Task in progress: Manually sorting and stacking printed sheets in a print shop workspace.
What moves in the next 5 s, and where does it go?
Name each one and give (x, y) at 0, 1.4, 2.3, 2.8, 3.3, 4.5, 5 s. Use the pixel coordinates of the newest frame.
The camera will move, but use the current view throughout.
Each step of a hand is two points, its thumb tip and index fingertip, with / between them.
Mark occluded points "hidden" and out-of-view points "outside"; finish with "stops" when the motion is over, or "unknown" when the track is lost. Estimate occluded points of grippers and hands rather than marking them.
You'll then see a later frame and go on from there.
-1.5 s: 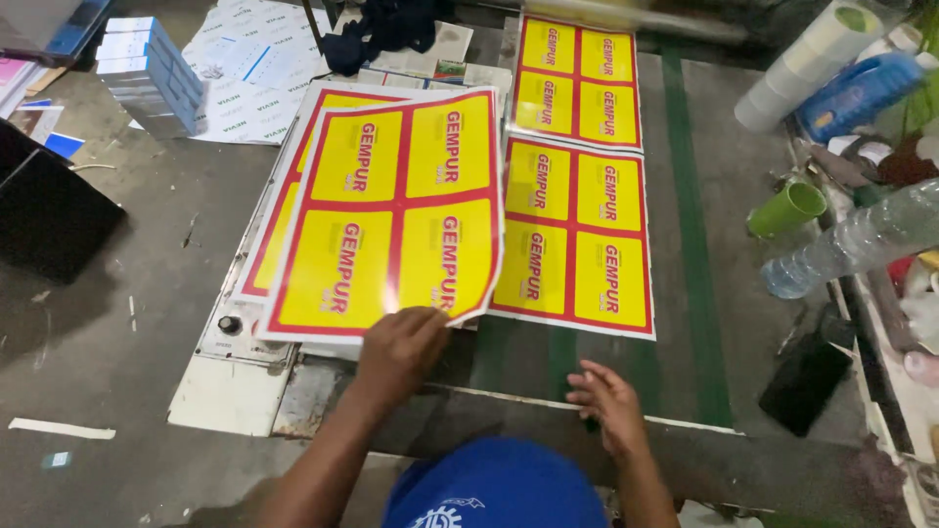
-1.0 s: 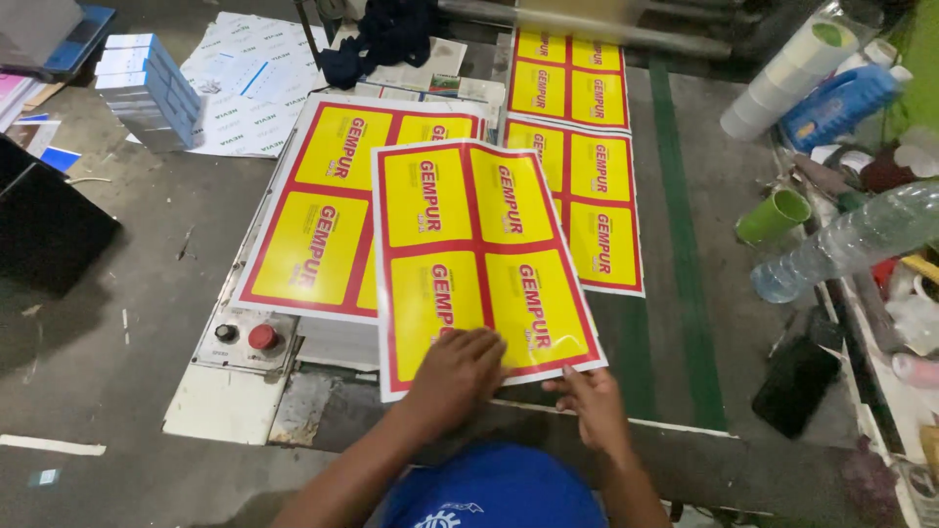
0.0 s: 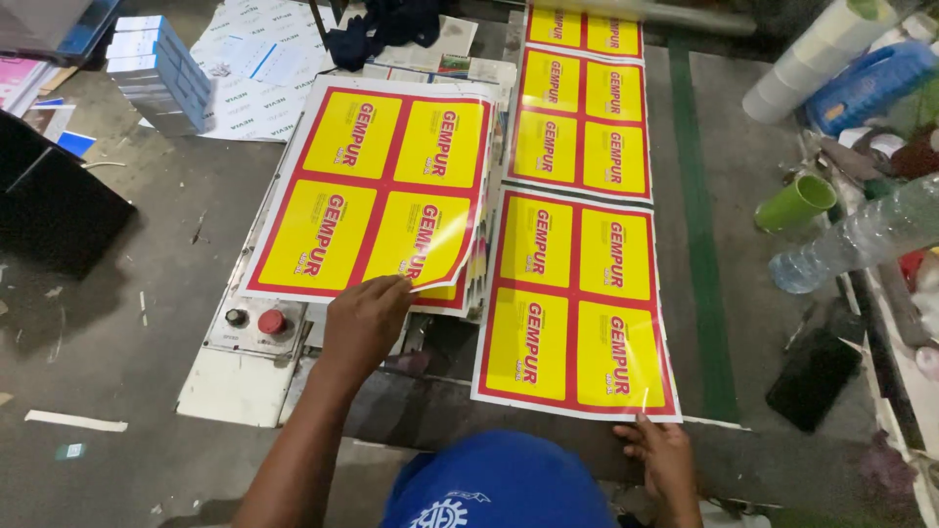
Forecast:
yellow and red GEMPUR sheet: (575, 295) (572, 138) stops
yellow and red GEMPUR sheet: (384, 186) (512, 265) (570, 292) (586, 10) stops
yellow and red GEMPUR sheet: hidden (376, 177) (388, 187) (386, 211) (453, 244) (576, 303) (584, 256)
yellow and red GEMPUR sheet: hidden hidden hidden (368, 100) (368, 100) (382, 182) (381, 194)
left hand: (409, 297)/(406, 285) (448, 314)/(439, 293) (420, 299)/(414, 291) (427, 323)/(421, 312) (541, 393)/(536, 361) (409, 294)/(404, 287) (410, 302)/(405, 295)
right hand: (642, 416)/(638, 407) (623, 373)/(617, 367) (636, 409)/(633, 403) (640, 393)/(635, 384) (554, 362)/(543, 356) (650, 428)/(648, 421) (662, 354)/(661, 351)

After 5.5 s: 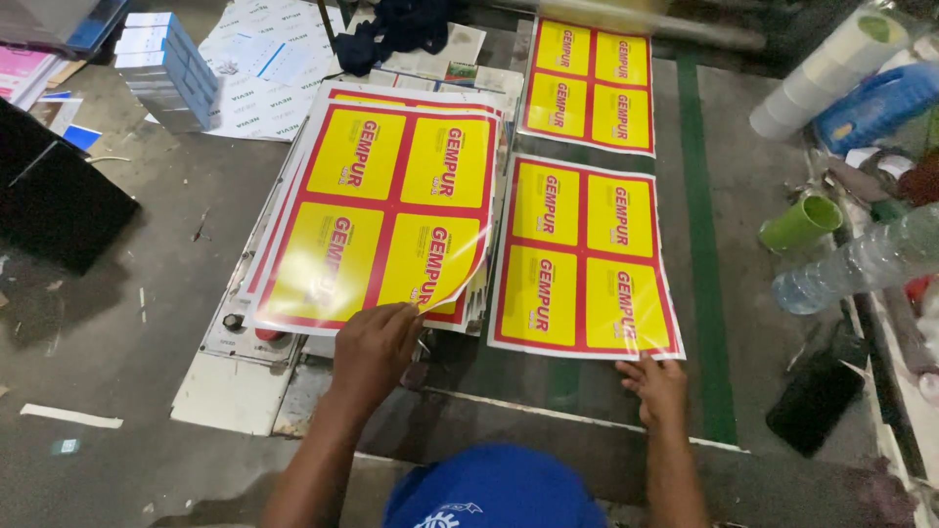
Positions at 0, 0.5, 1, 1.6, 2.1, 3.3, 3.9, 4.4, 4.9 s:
yellow and red GEMPUR sheet: (581, 252) (592, 180) (592, 180) (592, 180) (592, 180) (592, 180) (592, 180) hidden hidden
yellow and red GEMPUR sheet: (392, 207) (401, 210) (479, 241) (599, 301) (583, 261) (629, 79) stops
yellow and red GEMPUR sheet: (411, 101) (411, 101) (411, 101) (411, 101) (392, 206) (536, 286) (602, 314) (613, 142) (613, 142)
yellow and red GEMPUR sheet: hidden hidden hidden hidden hidden (384, 197) (397, 206) (394, 212) (452, 249)
left hand: (418, 322)/(414, 312) (425, 330)/(422, 317) (533, 390)/(534, 362) (427, 339)/(421, 309) (419, 328)/(419, 311) (451, 335)/(444, 315) (414, 324)/(416, 313) (400, 320)/(400, 307) (521, 378)/(521, 352)
right hand: (644, 351)/(643, 347) (616, 310)/(614, 308) (556, 361)/(546, 352) (662, 415)/(658, 413) (629, 356)/(622, 355) (635, 393)/(629, 387) (663, 431)/(659, 428) (647, 373)/(641, 371) (558, 378)/(546, 364)

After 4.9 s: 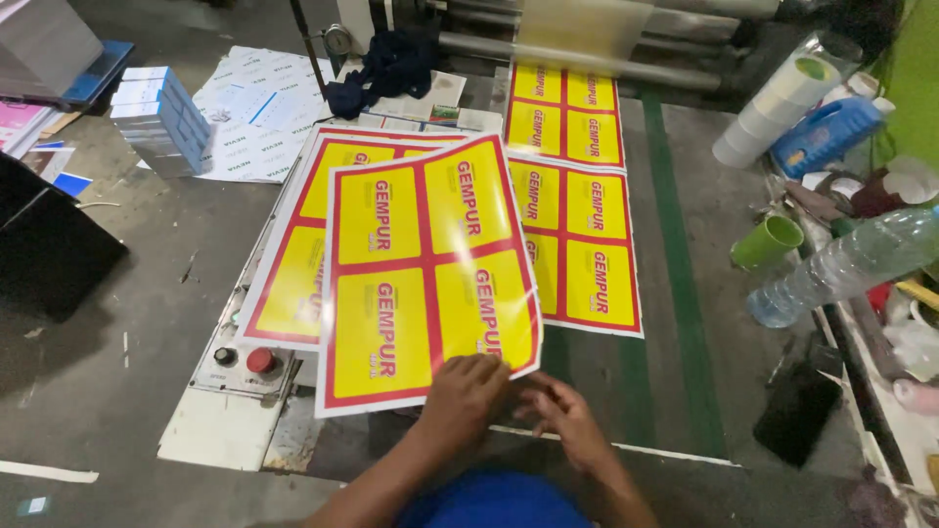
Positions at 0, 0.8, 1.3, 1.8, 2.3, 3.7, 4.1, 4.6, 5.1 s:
yellow and red GEMPUR sheet: (428, 263) (571, 319) (564, 316) (561, 143) stops
yellow and red GEMPUR sheet: (308, 235) (308, 235) (377, 236) (374, 243) (439, 277) (562, 310) (562, 105) stops
yellow and red GEMPUR sheet: hidden hidden hidden (418, 328) (418, 328) (368, 249) (365, 249) (423, 284) (531, 309)
left hand: (506, 393)/(505, 367) (403, 367)/(403, 340) (397, 347)/(394, 335) (367, 325)/(364, 310) (519, 408)/(515, 385) (404, 350)/(404, 333) (388, 348)/(389, 331) (508, 404)/(508, 378) (425, 360)/(414, 330)
right hand: (543, 394)/(532, 381) (663, 446)/(660, 438) (639, 444)/(639, 436) (631, 394)/(627, 392) (540, 407)/(529, 399) (618, 427)/(613, 423) (614, 415)/(605, 412) (526, 393)/(515, 384) (625, 424)/(621, 415)

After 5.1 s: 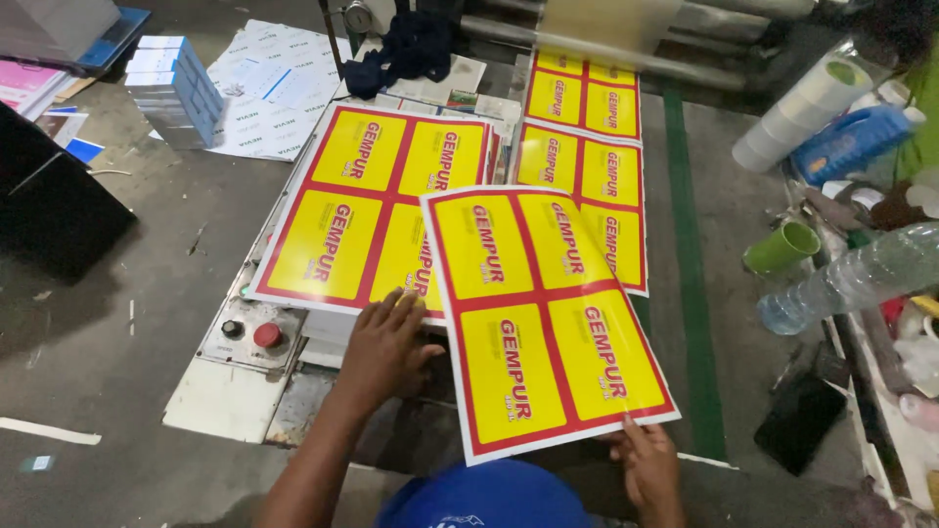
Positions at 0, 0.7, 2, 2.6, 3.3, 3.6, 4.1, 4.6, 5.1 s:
yellow and red GEMPUR sheet: (541, 298) (576, 330) (593, 106) stops
yellow and red GEMPUR sheet: (390, 198) (427, 191) (467, 263) (573, 300) (587, 289) (587, 118) stops
yellow and red GEMPUR sheet: hidden hidden (329, 200) (329, 200) (391, 199) (385, 204) (444, 263) (523, 284) (584, 331)
yellow and red GEMPUR sheet: hidden hidden hidden hidden hidden (438, 291) (438, 291) (438, 291) (396, 204)
left hand: (432, 342)/(422, 313) (403, 306)/(398, 297) (513, 413)/(521, 380) (417, 342)/(406, 307) (393, 310)/(397, 298) (376, 297)/(375, 283) (524, 397)/(517, 380) (437, 338)/(434, 318) (396, 315)/(399, 298)
right hand: (627, 418)/(623, 409) (636, 463)/(631, 458) (541, 381)/(529, 373) (653, 442)/(648, 434) (628, 414)/(623, 411) (632, 399)/(625, 395) (543, 388)/(533, 371) (614, 410)/(608, 401) (660, 461)/(656, 453)

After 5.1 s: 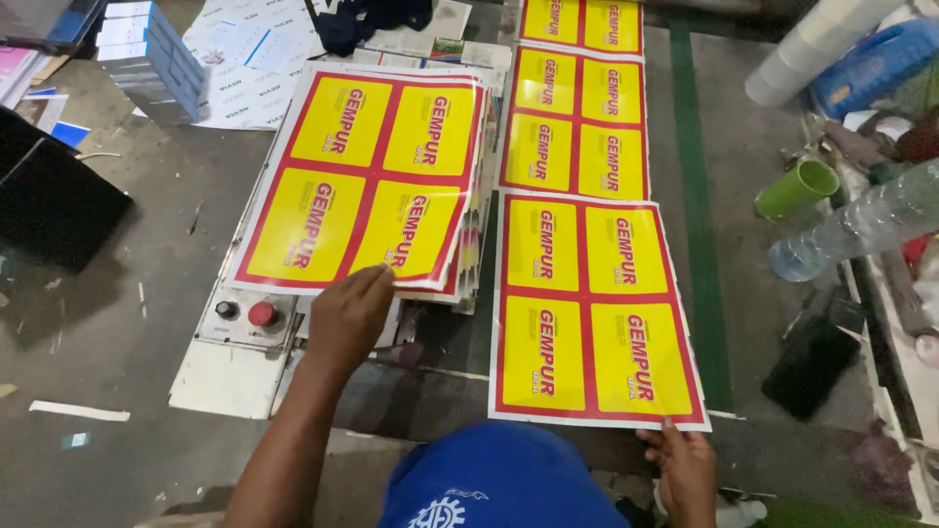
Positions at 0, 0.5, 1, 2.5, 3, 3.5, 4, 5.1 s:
yellow and red GEMPUR sheet: (584, 298) (567, 260) (570, 101) (570, 101) (570, 101) (570, 101) (570, 101) hidden
yellow and red GEMPUR sheet: (373, 175) (378, 180) (388, 211) (562, 295) (555, 85) stops
yellow and red GEMPUR sheet: hidden (256, 186) (256, 186) (365, 177) (359, 181) (395, 252) (458, 272) (560, 277)
yellow and red GEMPUR sheet: hidden hidden hidden hidden (428, 266) (428, 266) (428, 266) (369, 180)
left hand: (390, 290)/(391, 273) (410, 292)/(408, 276) (461, 332)/(460, 316) (395, 289)/(395, 276) (366, 275)/(365, 260) (515, 356)/(512, 337) (429, 305)/(425, 287) (381, 294)/(382, 280)
right hand: (669, 418)/(665, 411) (634, 367)/(631, 362) (593, 364)/(589, 351) (648, 420)/(645, 414) (653, 380)/(644, 377) (546, 355)/(533, 341) (612, 367)/(607, 362) (635, 393)/(635, 383)

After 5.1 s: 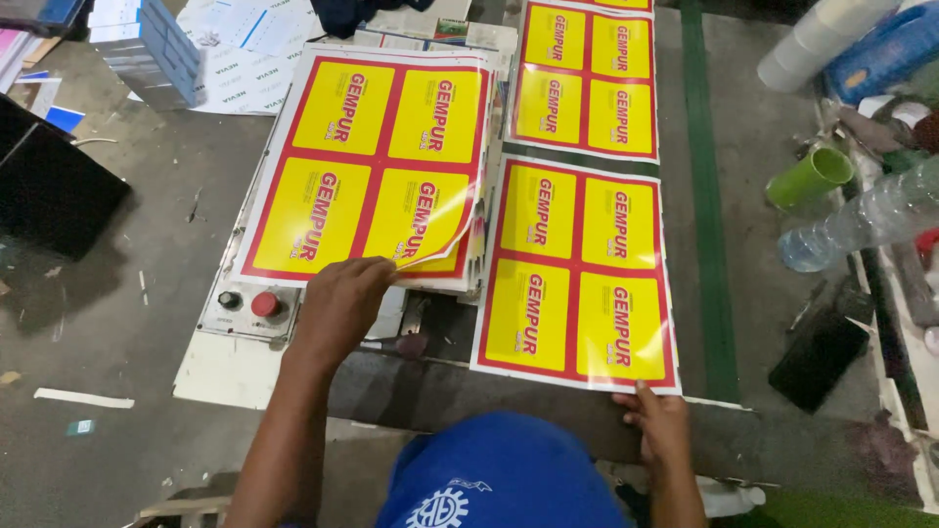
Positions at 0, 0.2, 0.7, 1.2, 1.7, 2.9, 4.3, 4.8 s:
yellow and red GEMPUR sheet: (577, 265) (579, 243) (582, 181) stops
yellow and red GEMPUR sheet: (379, 163) (378, 163) (401, 181) (467, 244) (588, 279) (599, 74) stops
yellow and red GEMPUR sheet: hidden hidden (281, 206) (281, 206) (390, 159) (414, 193) (581, 285) (585, 236)
yellow and red GEMPUR sheet: hidden hidden (261, 204) (261, 204) (261, 204) (261, 204) (380, 154) (379, 160)
left hand: (388, 280)/(390, 266) (378, 272)/(380, 263) (464, 317)/(463, 299) (510, 360)/(503, 331) (404, 304)/(407, 283) (441, 314)/(440, 296) (398, 273)/(395, 263) (403, 288)/(402, 278)
right hand: (641, 383)/(640, 373) (640, 346)/(637, 342) (579, 354)/(573, 339) (590, 347)/(584, 340) (669, 403)/(668, 394) (611, 357)/(606, 344) (637, 404)/(632, 400) (639, 338)/(636, 335)

